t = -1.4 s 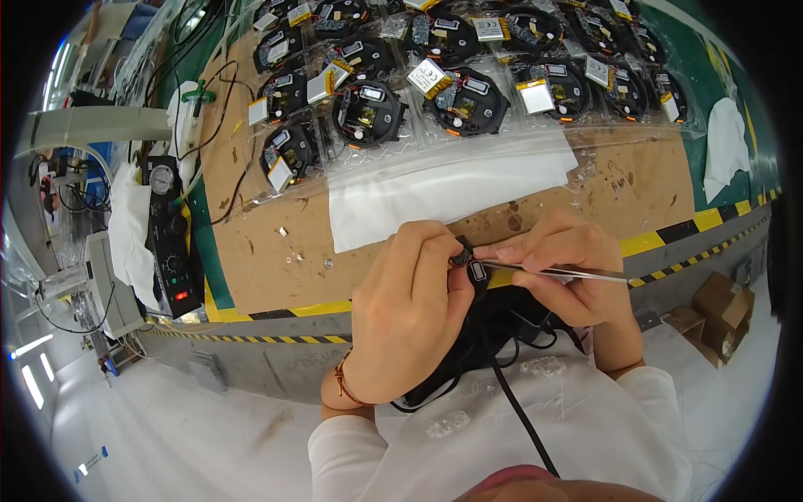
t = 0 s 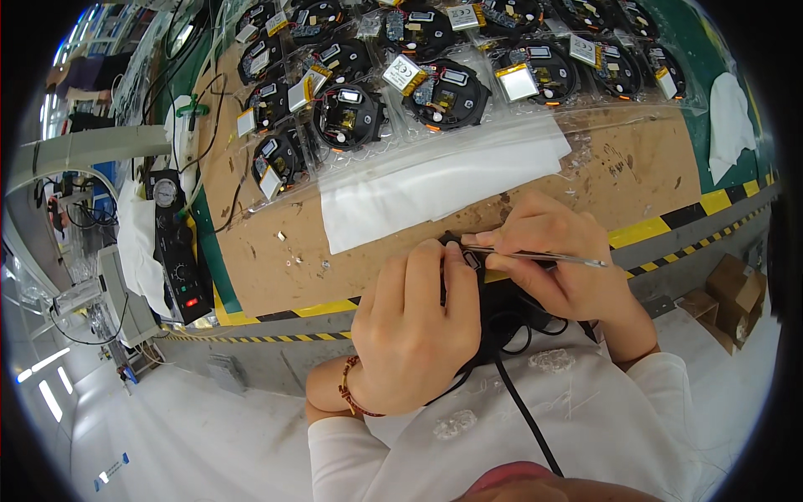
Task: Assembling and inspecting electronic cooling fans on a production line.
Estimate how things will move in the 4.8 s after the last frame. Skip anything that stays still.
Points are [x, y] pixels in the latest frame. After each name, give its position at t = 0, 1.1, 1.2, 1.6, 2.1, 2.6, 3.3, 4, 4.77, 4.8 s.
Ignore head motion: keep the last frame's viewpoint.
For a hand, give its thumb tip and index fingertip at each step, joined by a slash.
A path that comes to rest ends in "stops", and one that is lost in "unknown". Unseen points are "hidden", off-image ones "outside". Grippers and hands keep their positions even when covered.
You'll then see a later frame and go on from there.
round black electronic housing: [464, 261] [461, 265] [464, 264] [463, 267] [465, 267] [463, 270] [460, 274] [459, 277] stops
metal tweezers: [537, 256] [533, 262] [531, 254] [537, 254] [541, 259] [544, 276] [548, 287] stops
left hand: [445, 265]/[445, 260] [436, 268]/[442, 258] [442, 269]/[448, 260] [442, 268]/[446, 257] [445, 271]/[443, 264] [445, 277]/[446, 266] [441, 281]/[448, 273] [455, 309]/[453, 282] stops
right hand: [492, 266]/[495, 242] [492, 265]/[474, 244] [496, 262]/[478, 242] [500, 260]/[486, 240] [495, 268]/[508, 260] [500, 281]/[511, 264] [504, 290]/[511, 276] [501, 292]/[511, 275] [498, 305]/[511, 285] [497, 304]/[511, 285]

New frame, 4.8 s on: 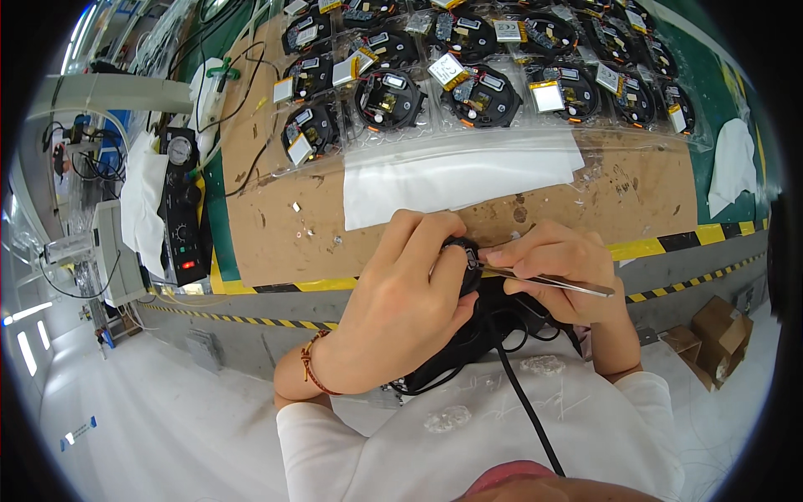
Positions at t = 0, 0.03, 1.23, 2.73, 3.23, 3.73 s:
metal tweezers: [547, 280] [548, 280] [549, 282] [546, 290] [549, 292] [587, 262]
right hand: [502, 296]/[517, 278] [501, 295]/[517, 277] [500, 294]/[515, 280] [498, 295]/[517, 280] [500, 300]/[515, 287] [542, 263]/[564, 247]

